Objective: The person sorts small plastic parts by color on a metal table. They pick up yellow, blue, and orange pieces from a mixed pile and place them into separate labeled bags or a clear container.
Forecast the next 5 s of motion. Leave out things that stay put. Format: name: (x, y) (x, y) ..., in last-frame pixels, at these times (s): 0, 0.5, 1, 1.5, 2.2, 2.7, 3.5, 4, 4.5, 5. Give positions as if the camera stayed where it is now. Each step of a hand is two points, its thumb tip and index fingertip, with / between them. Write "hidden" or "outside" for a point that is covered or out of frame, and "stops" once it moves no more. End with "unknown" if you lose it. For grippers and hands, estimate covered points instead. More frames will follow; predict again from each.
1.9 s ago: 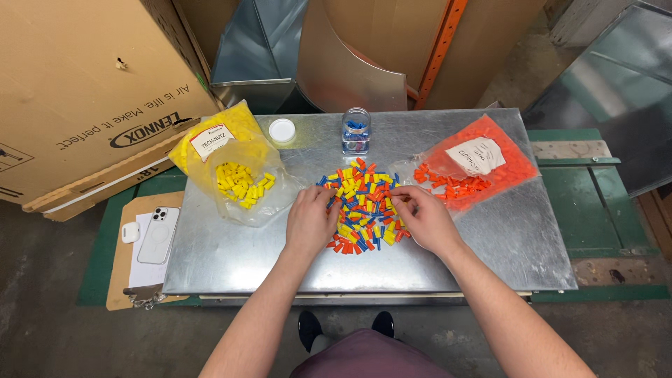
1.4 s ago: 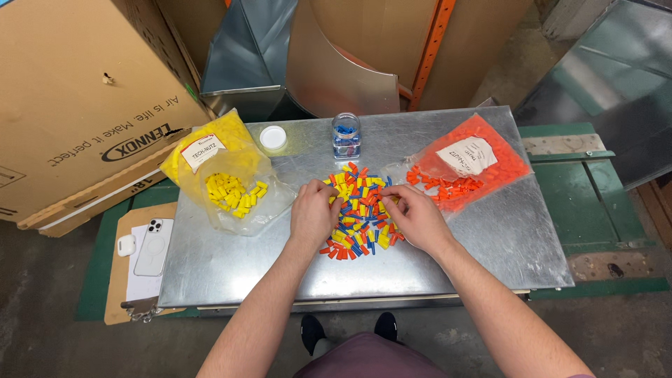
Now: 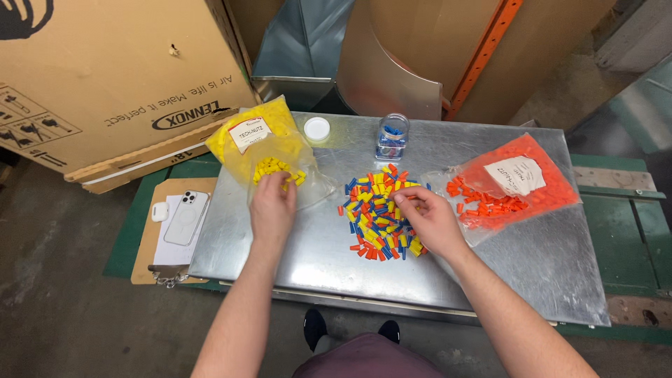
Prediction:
orange wire nut: hidden hidden hidden hidden (386, 206) (397, 208) (496, 193) hidden hidden hidden
left hand: (292, 183)/(291, 176) (265, 166)/(265, 163) (333, 220)/(331, 210) (343, 219)/(340, 207) (392, 213)/(383, 198) (397, 213)/(391, 204) (359, 213)/(360, 205) (341, 223)/(343, 215) (361, 225)/(363, 216) (359, 226)/(361, 219)
right hand: (398, 199)/(395, 191) (416, 202)/(411, 194) (428, 212)/(423, 204) (423, 214)/(421, 207) (397, 218)/(398, 197) (402, 218)/(401, 204) (495, 198)/(497, 194) (460, 215)/(461, 208) (436, 220)/(434, 208) (428, 221)/(431, 214)

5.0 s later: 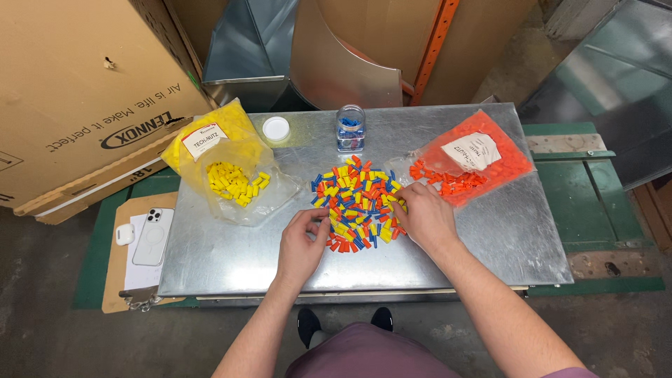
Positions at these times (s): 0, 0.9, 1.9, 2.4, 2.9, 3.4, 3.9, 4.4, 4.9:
yellow wire nut: (399, 201) (350, 192) hidden hidden hidden hidden hidden hidden hidden
yellow wire nut: hidden hidden hidden hidden hidden (354, 199) (352, 187) (320, 191) hidden
left hand: (326, 221)/(328, 213) (346, 197)/(347, 183) (246, 178)/(236, 171) (307, 214)/(307, 202) (347, 217)/(347, 205) (352, 205)/(351, 196) (349, 194)/(350, 188) (318, 190)/(318, 186) (226, 163)/(223, 160)
right hand: (394, 207)/(397, 200) (356, 206)/(356, 189) (371, 192)/(366, 183) (389, 205)/(384, 196) (378, 214)/(376, 203) (375, 207)/(373, 196) (363, 194)/(357, 180) (348, 199)/(341, 187) (356, 194)/(349, 183)

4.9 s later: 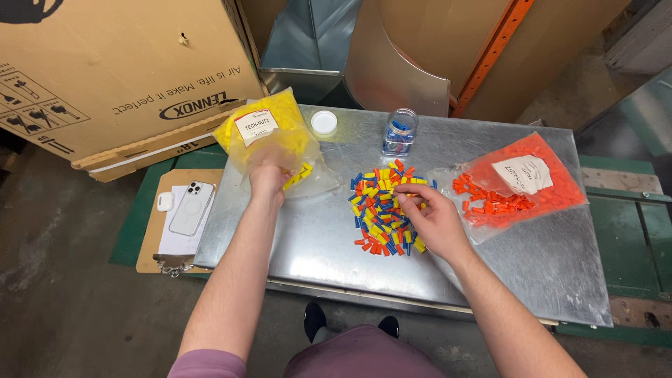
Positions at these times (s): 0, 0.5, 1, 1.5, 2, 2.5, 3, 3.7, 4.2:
blue wire nut: hidden hidden hidden (377, 202) (399, 197) (387, 157) (403, 120) hidden hidden
left hand: (277, 151)/(273, 147) (342, 201)/(341, 194) (379, 207)/(373, 202) (377, 204)/(372, 200) (395, 204)/(392, 197) (390, 157)/(384, 151) (401, 123)/(401, 115) (355, 217)/(354, 211) (370, 187)/(368, 182)
right hand: (403, 201)/(397, 188) (423, 205)/(420, 195) (426, 217)/(423, 207) (430, 214)/(427, 205) (405, 201)/(402, 187) (414, 200)/(415, 185) (447, 211)/(447, 198) (427, 219)/(425, 211) (418, 219)/(414, 209)

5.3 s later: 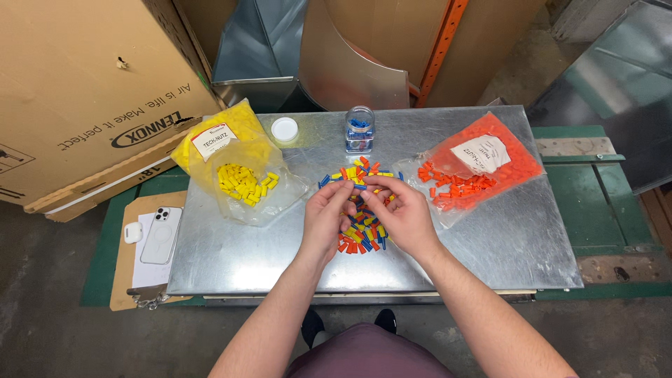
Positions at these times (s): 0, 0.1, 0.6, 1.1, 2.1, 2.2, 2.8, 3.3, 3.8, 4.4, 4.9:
white round jar lid: (285, 129) (285, 129) (285, 129) (285, 129) (331, 125) (332, 127) (326, 130) stops
blue wire nut: (359, 187) (361, 188) (369, 124) hidden hidden hidden hidden hidden hidden hidden hidden
left hand: (350, 185)/(356, 182) (351, 186)/(356, 183) (341, 198)/(344, 192) (342, 200)/(342, 194) (340, 138)/(330, 112) (343, 141)/(330, 115) (329, 201)/(330, 191) (324, 195)/(328, 190) (305, 202)/(308, 195) (293, 215)/(299, 206) (299, 213)/(304, 205)
right hand: (366, 196)/(365, 180) (366, 196)/(366, 181) (377, 127)/(376, 118) (379, 137)/(378, 124) (397, 180)/(397, 173) (397, 182)/(397, 174) (401, 197)/(401, 188) (391, 204)/(390, 197) (365, 208)/(365, 200) (316, 191)/(308, 176) (318, 191)/(312, 182)

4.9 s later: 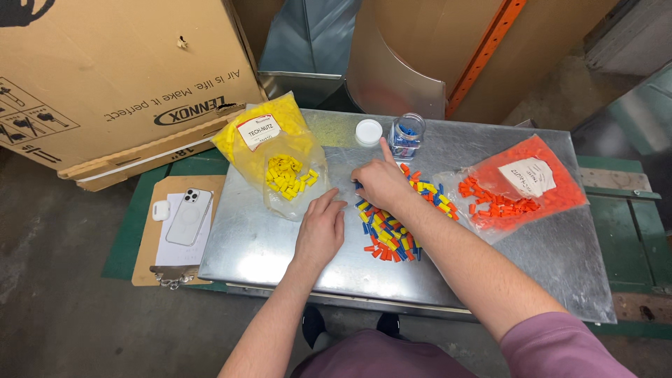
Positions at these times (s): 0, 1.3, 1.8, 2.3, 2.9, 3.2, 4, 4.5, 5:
blue wire nut: (357, 183) (396, 183) (405, 178) (411, 117) hidden hidden hidden hidden hidden
orange wire nut: hidden hidden hidden hidden hidden hidden hidden (420, 189) (432, 198)
left hand: (341, 213)/(346, 205) (395, 189)/(396, 183) (399, 186)/(401, 182) (410, 121)/(408, 116) (414, 160)/(418, 149) (414, 221)/(418, 210) (398, 240)/(401, 230) (414, 196)/(413, 181) (432, 203)/(429, 194)
right hand: (358, 193)/(354, 182) (408, 196)/(402, 188) (425, 193)/(420, 178) (473, 214)/(470, 205) (471, 222)/(468, 213) (458, 212)/(453, 204) (455, 205)/(456, 200) (429, 193)/(422, 183) (436, 204)/(431, 192)

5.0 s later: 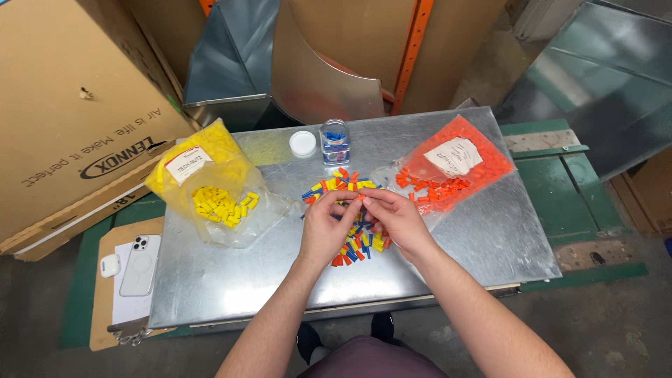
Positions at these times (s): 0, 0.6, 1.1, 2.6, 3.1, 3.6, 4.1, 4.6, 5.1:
orange wire nut: (361, 197) (436, 177) hidden hidden hidden hidden hidden hidden hidden
orange wire nut: hidden hidden hidden (345, 200) (371, 201) (437, 171) hidden hidden hidden
left hand: (359, 202)/(356, 194) (437, 182)/(435, 176) (361, 195)/(361, 187) (344, 203)/(344, 195) (356, 202)/(354, 196) (345, 199)/(346, 194) (331, 205)/(331, 200) (321, 221)/(323, 215) (318, 227)/(320, 220)
right hand: (367, 202)/(362, 191) (463, 206)/(460, 198) (433, 204)/(431, 197) (351, 207)/(348, 195) (376, 208)/(375, 195) (436, 178)/(439, 170) (435, 186)/(442, 188) (383, 218)/(384, 207) (373, 218)/(371, 208)

